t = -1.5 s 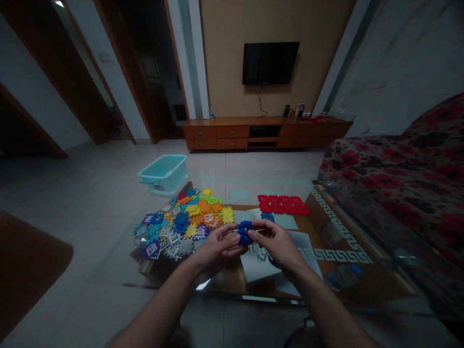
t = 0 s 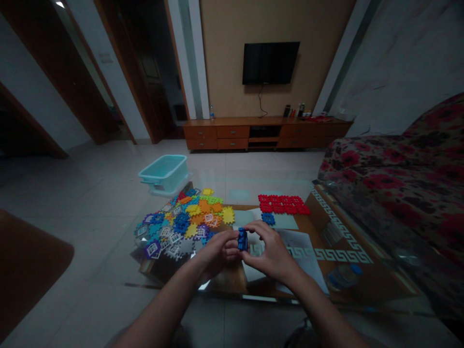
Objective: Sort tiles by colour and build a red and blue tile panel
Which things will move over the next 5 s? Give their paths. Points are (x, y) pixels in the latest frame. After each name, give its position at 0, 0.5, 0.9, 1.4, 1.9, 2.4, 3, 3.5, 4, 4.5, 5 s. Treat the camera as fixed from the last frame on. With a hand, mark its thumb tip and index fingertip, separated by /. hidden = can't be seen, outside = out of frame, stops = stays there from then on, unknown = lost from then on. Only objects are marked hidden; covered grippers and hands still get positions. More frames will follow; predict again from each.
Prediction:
pair of blue tiles: (243, 240) (242, 242) (242, 243) (242, 244) (245, 246) (245, 248) (245, 249) (236, 228) stops
left hand: (241, 233)/(241, 236) (243, 234)/(240, 236) (242, 235)/(240, 237) (239, 232)/(238, 235) (233, 253)/(241, 238) (235, 254)/(241, 244) (235, 257)/(240, 246) (229, 236)/(229, 228) stops
right hand: (247, 250)/(242, 231) (245, 252)/(240, 233) (244, 252)/(239, 233) (244, 254)/(241, 236) (250, 256)/(244, 240) (250, 258)/(243, 242) (249, 258)/(243, 243) (243, 242)/(248, 224) (241, 237)/(246, 235) stops

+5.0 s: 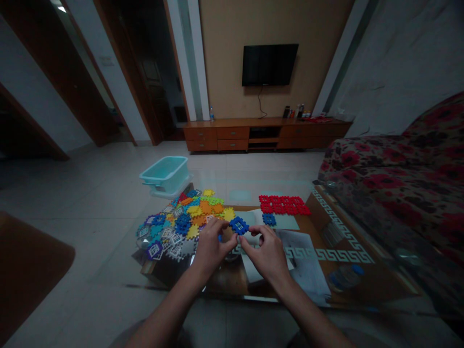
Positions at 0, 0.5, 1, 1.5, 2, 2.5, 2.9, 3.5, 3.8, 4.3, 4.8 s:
pair of blue tiles: (239, 226) (239, 226) (240, 226) (240, 226) (240, 226) (252, 222) (288, 219) (284, 220) stops
right hand: (243, 236)/(249, 232) (243, 236)/(249, 233) (244, 237)/(249, 233) (244, 236)/(249, 233) (245, 236)/(249, 233) (257, 230)/(261, 228) (287, 224)/(294, 225) (285, 226)/(290, 226) stops

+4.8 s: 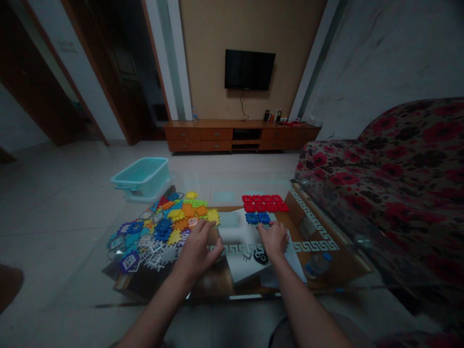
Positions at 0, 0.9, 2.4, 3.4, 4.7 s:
blue interlocking tile: (162, 230) (162, 230) (162, 230) hidden (230, 239)
left hand: (218, 239)/(219, 224) (219, 239)/(219, 224) (196, 239)/(197, 229) (165, 225)/(159, 221) (229, 240)/(227, 243)
right hand: (264, 225)/(270, 223) (264, 224)/(270, 224) (246, 248)/(246, 254) (242, 257)/(242, 260) (235, 233)/(233, 238)

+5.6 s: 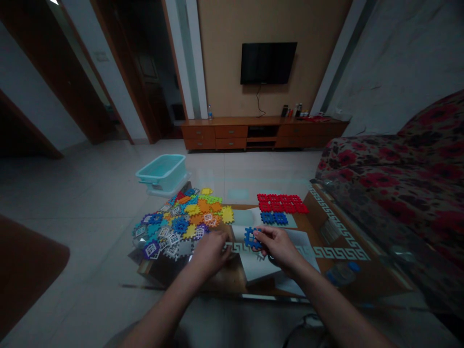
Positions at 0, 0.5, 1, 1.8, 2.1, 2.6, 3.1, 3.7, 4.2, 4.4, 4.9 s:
blue interlocking tile: (252, 238) (255, 236) (254, 237) (254, 237) (257, 232) (252, 229) (250, 228) (248, 234) (245, 239) (245, 239) (245, 243)
blue interlocking tile: (180, 224) hidden hidden (177, 210) (211, 219) (230, 227) (237, 228) (244, 235) (243, 239) (243, 239) (244, 243)
left hand: (229, 246)/(228, 246) (182, 220)/(172, 218) (184, 224)/(180, 218) (178, 213)/(180, 208) (209, 219)/(204, 207) (228, 225)/(227, 220) (232, 228)/(236, 221) (243, 239)/(242, 229) (246, 240)/(239, 234) (245, 238)/(239, 234) (248, 244)/(244, 244)
right hand: (252, 232)/(250, 232) (254, 230)/(253, 232) (252, 231)/(252, 235) (253, 231)/(253, 234) (256, 231)/(255, 227) (253, 229)/(254, 222) (254, 229)/(256, 222) (250, 236)/(252, 230) (249, 238)/(248, 229) (246, 254)/(243, 226) (249, 255)/(238, 229)

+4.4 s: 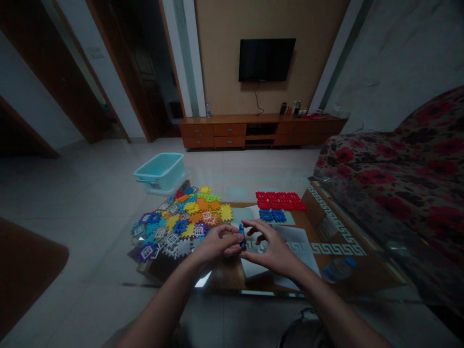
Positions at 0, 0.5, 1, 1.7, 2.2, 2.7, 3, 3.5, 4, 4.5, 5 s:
blue interlocking tile: (243, 237) (243, 241) (244, 243) (242, 244) (242, 249) (242, 251) (242, 251) (241, 248) (236, 227) stops
blue interlocking tile: (241, 237) (242, 241) (243, 243) (241, 244) (240, 249) (240, 251) (241, 251) (240, 248) (235, 228) stops
left hand: (244, 236)/(237, 232) (246, 241)/(242, 242) (248, 247)/(245, 245) (248, 243)/(242, 247) (245, 236)/(241, 246) (245, 238)/(241, 247) (244, 239)/(243, 248) (243, 235)/(241, 243) (235, 222)/(236, 221) stops
right hand: (245, 251)/(241, 224) (248, 252)/(237, 227) (246, 255)/(238, 231) (245, 254)/(238, 233) (245, 258)/(238, 237) (245, 260)/(237, 238) (246, 261)/(238, 238) (244, 256)/(238, 230) (242, 238)/(242, 234) stops

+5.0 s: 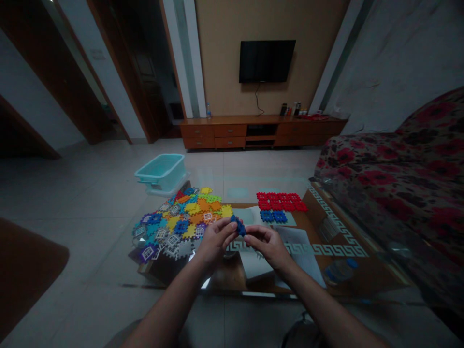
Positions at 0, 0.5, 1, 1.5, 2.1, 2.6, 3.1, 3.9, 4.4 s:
blue interlocking tile: (239, 227) (240, 227) (241, 227) (279, 205) (295, 216) stops
blue interlocking tile: (239, 228) (239, 228) (240, 228) (279, 206) (295, 217) stops
left hand: (238, 223)/(239, 220) (237, 224)/(239, 221) (238, 224)/(238, 218) (226, 217)/(225, 208) (230, 219)/(232, 220) (239, 228)/(239, 233) stops
right hand: (244, 238)/(244, 233) (245, 237)/(244, 232) (247, 236)/(247, 231) (282, 213)/(286, 213) (296, 222)/(302, 223) (293, 223)/(300, 223) stops

